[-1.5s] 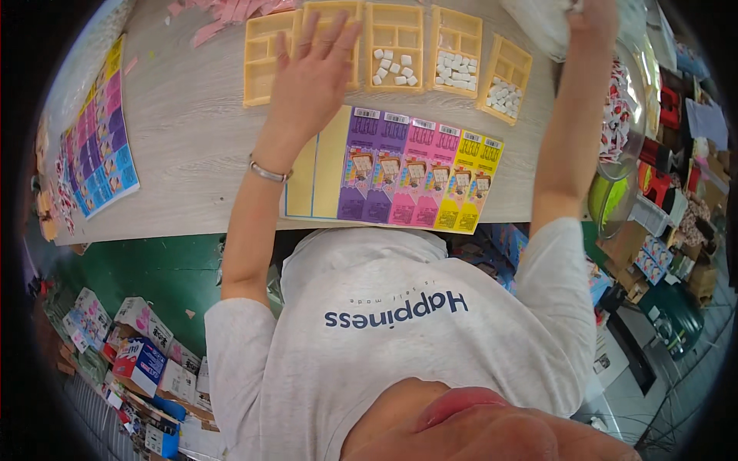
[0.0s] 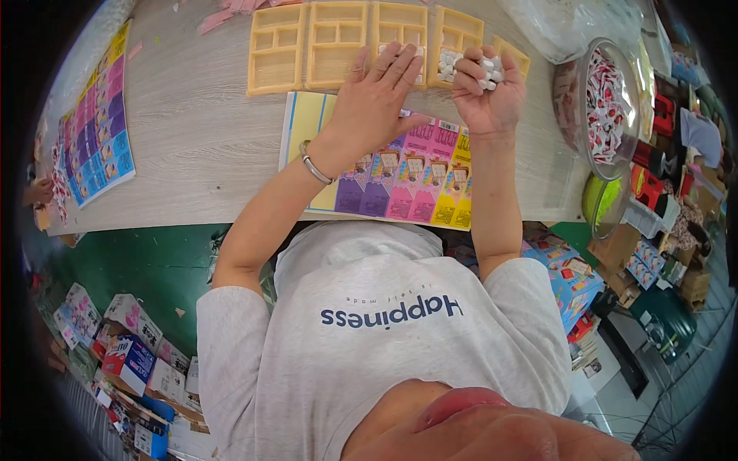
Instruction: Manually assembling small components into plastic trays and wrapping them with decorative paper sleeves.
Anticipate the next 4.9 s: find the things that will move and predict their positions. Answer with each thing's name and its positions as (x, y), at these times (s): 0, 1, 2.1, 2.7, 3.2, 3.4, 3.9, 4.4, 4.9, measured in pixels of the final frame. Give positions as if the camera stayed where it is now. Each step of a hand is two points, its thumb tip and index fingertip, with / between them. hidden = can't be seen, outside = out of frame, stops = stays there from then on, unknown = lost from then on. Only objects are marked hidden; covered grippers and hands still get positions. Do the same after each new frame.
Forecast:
handful of white candy pieces: (489, 73) (333, 50) (324, 62) (324, 62) (324, 62) (324, 62) (324, 62) (324, 62) hidden
handful of white candy pieces: hidden hidden hidden hidden hidden hidden hidden (460, 20) (344, 63)
left hand: (424, 119)/(420, 58) (319, 66)/(318, 26) (356, 99)/(337, 76) (346, 75)/(340, 48) (386, 99)/(368, 37) (416, 109)/(409, 44) (377, 78)/(371, 20) (334, 82)/(306, 34) (340, 77)/(338, 59)
right hand: (511, 52)/(493, 53) (356, 20)/(343, 27) (408, 63)/(413, 58) (429, 45)/(430, 36) (419, 54)/(423, 48) outside outside (461, 4)/(453, 9) (354, 67)/(361, 54)

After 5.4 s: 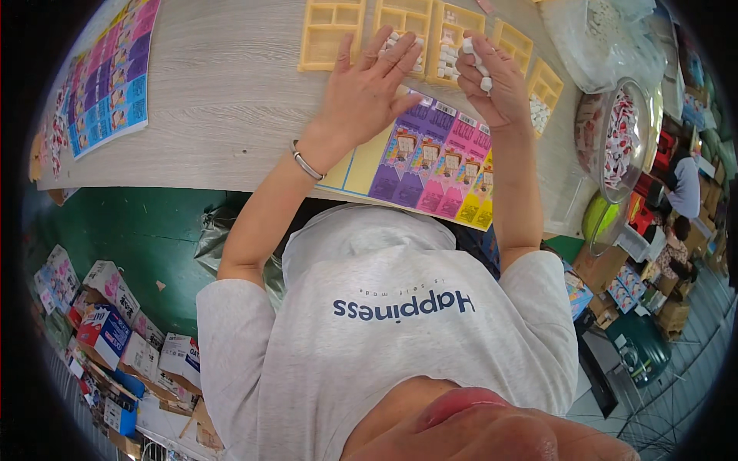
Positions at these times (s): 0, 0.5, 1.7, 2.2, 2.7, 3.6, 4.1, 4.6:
handful of white candy pieces: (477, 65) (366, 23) (340, 42) (340, 42) (340, 42) (340, 42) hidden hidden
handful of white candy pieces: hidden hidden hidden hidden hidden hidden (333, 45) (442, 30)
left hand: (412, 96)/(416, 52) (310, 53)/(313, 13) (359, 90)/(338, 35) (320, 58)/(308, 18) (341, 75)/(328, 30) (308, 67)/(278, 26) (322, 55)/(325, 22) (357, 69)/(348, 27)
right hand: (476, 36)/(460, 35) (353, 22)/(354, 19) (382, 36)/(383, 24) (336, 34)/(342, 25) (413, 15)/(414, 4) (605, 7)/(604, 7) (339, 35)/(334, 27) (432, 8)/(414, 8)

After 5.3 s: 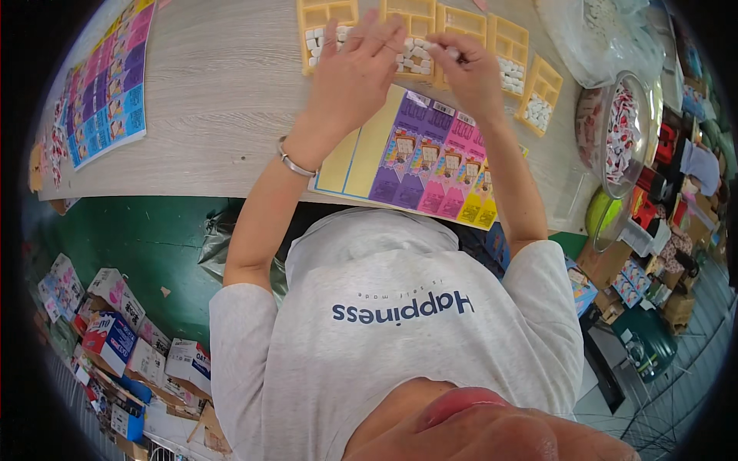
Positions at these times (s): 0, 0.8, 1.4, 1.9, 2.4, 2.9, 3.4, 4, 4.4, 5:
handful of white candy pieces: (451, 53) (447, 63) hidden hidden hidden (605, 111) hidden hidden hidden hidden
left hand: (393, 64)/(404, 31) (398, 66)/(410, 46) (398, 78)/(415, 43) (429, 96)/(419, 46) (348, 62)/(339, 20) (370, 77)/(359, 23) (398, 77)/(395, 11) (513, 117)/(528, 71) (525, 125)/(539, 90) (375, 48)/(368, 3)
right hand: (432, 52)/(431, 39) (421, 56)/(423, 49) (416, 63)/(419, 49) (436, 92)/(435, 81) (354, 43)/(358, 38) (618, 112)/(609, 99) outside/(620, 1) (536, 118)/(539, 112) (570, 97)/(576, 86) outside

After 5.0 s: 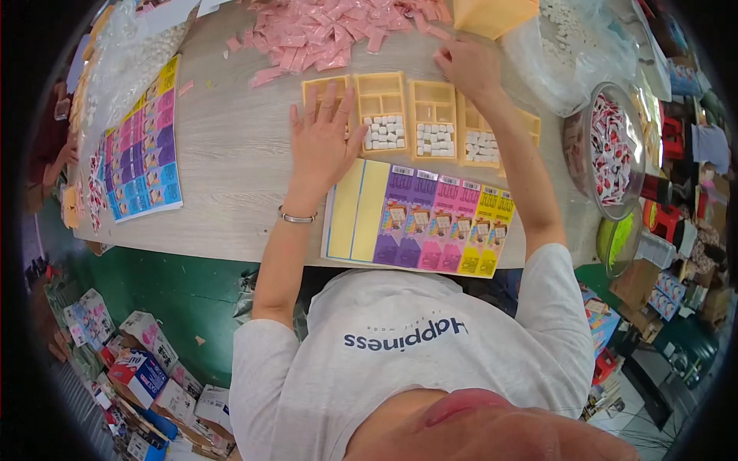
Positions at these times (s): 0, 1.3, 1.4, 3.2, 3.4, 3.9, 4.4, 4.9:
left hand: (362, 127)/(348, 88) (374, 138)/(316, 97) (374, 138)/(316, 97) (443, 126)/(423, 87) (456, 132)/(442, 92) (467, 138)/(457, 95) (478, 153)/(475, 108) (483, 156)/(490, 112)
right hand: (437, 54)/(439, 43) (392, 52)/(402, 48) (391, 48)/(402, 42) (435, 23)/(436, 14) (470, 53)/(471, 49) (447, 33)/(447, 28) (440, 44)/(439, 42) (524, 120)/(530, 119)

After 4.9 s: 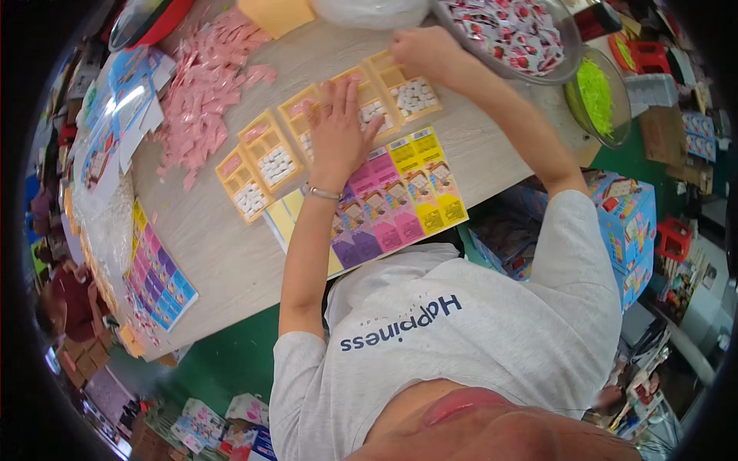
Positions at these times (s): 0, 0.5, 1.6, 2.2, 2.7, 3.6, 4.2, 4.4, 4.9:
bunch of yellow-green plastic picks: hidden hidden hidden (602, 78) (501, 73) (363, 166) (340, 173) (341, 172) (334, 174)
left hand: (378, 119)/(350, 80) (419, 97)/(398, 54) (402, 273)/(384, 248) (394, 287)/(377, 274) (398, 99)/(454, 92) (344, 146)/(361, 126) (321, 155)/(336, 135) (319, 156)/(338, 131) (315, 159)/(328, 135)
right hand: (393, 59)/(400, 52) (525, 43)/(530, 40) (594, 77)/(596, 79) (602, 80)/(603, 74) (520, 85)/(507, 68) (386, 163)/(380, 154) (397, 66)/(386, 59) (394, 68)/(382, 59) (357, 168)/(349, 161)

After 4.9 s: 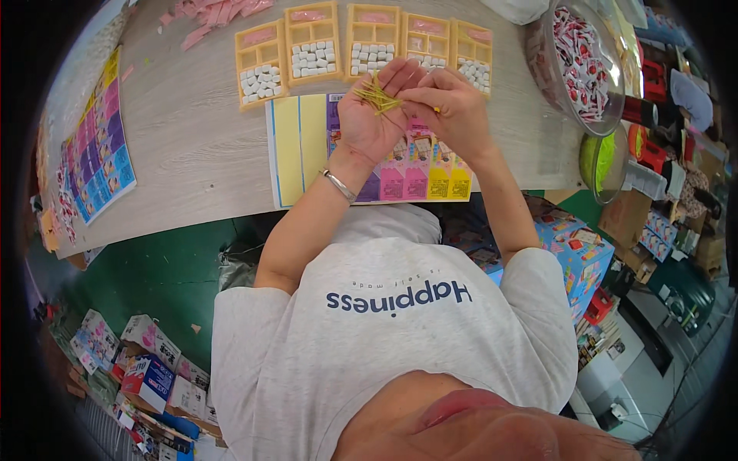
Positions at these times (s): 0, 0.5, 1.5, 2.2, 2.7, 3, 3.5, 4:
bunch of yellow-green plastic picks: (378, 97) (360, 95) (331, 96) (314, 104) (297, 100) (290, 98) (290, 105) (623, 106)
left hand: (365, 72)/(401, 58) (342, 72)/(379, 52) (318, 75)/(348, 50) (299, 80)/(320, 56) (283, 80)/(302, 57) (275, 88)/(290, 64) (267, 95)/(293, 66) (368, 99)/(404, 81)
right hand: (409, 103)/(407, 92) (390, 82)/(386, 69) (346, 104)/(345, 92) (343, 89)/(339, 83) (309, 55)/(308, 49) (295, 78)/(293, 72) (297, 98)/(296, 88) (611, 105)/(607, 102)

